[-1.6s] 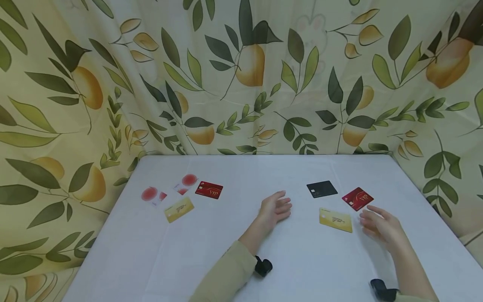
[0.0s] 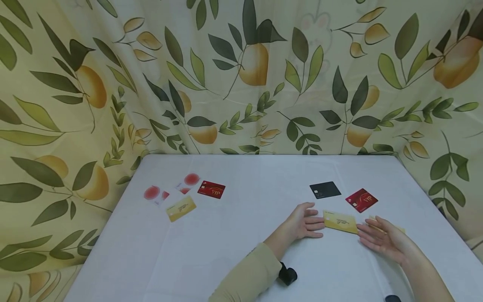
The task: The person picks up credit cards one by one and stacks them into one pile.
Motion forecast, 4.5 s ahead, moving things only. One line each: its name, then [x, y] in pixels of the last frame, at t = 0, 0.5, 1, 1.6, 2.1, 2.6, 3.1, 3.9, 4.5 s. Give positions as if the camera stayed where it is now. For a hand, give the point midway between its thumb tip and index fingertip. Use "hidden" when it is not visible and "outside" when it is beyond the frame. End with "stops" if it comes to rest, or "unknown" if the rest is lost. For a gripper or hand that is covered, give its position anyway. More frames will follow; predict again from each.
gold VIP card: [340, 221] [340, 221] [338, 222] [337, 222] [322, 207] [292, 196] [269, 195] [264, 197] [265, 196]
left hand: [325, 207] [326, 208] [324, 208] [329, 213] [316, 204] [288, 196] [266, 193] [261, 195] [263, 195]
right hand: [378, 216] [375, 217] [371, 221] [363, 223] [345, 209] [317, 197] [292, 196] [286, 197] [285, 198]

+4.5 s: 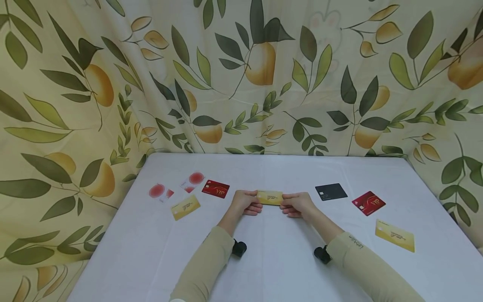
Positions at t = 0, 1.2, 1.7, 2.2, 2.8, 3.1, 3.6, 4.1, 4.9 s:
left hand: [268, 196] [265, 194] [276, 190] [303, 185] [319, 186] [321, 187] [318, 187] [320, 186] [315, 185]
right hand: [290, 199] [296, 198] [332, 189] [358, 180] [362, 178] [360, 182] [359, 183] [361, 185] [356, 186]

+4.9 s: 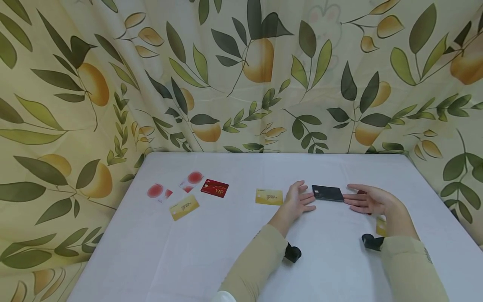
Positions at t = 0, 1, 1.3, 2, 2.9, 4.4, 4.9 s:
black card: [328, 193] [324, 194] [322, 193] [316, 189] [295, 190] [269, 195] [269, 195]
left hand: [315, 183] [316, 186] [316, 187] [311, 188] [291, 190] [266, 194] [266, 194]
right hand: [357, 184] [349, 191] [347, 191] [337, 188] [318, 191] [291, 195] [290, 196]

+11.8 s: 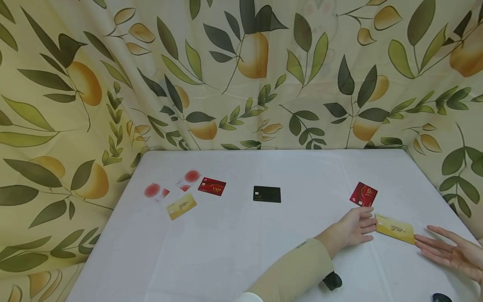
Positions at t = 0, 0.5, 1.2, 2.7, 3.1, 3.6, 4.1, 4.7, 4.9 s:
gold VIP card: [395, 229] [392, 228] [389, 226] [379, 212] [365, 208] [343, 202] [320, 197] [291, 193] [282, 192]
left hand: [381, 212] [378, 210] [375, 211] [372, 211] [357, 208] [336, 203] [314, 198] [286, 194] [277, 194]

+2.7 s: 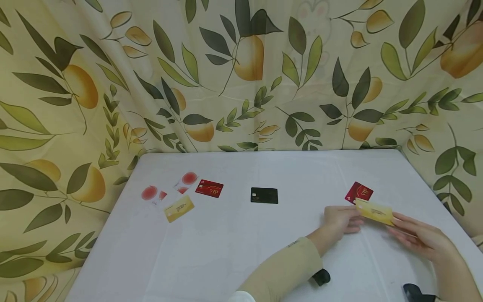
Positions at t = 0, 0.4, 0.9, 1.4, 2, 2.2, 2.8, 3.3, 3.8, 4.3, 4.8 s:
gold VIP card: [374, 211] [361, 208] [339, 202] [317, 198] [288, 193] [279, 193] [267, 193] stops
left hand: [367, 211] [353, 207] [332, 203] [311, 199] [283, 195] [274, 195] [263, 195] stops
right hand: [401, 218] [386, 211] [363, 203] [340, 197] [311, 193] [302, 192] [288, 193] [286, 193] stops

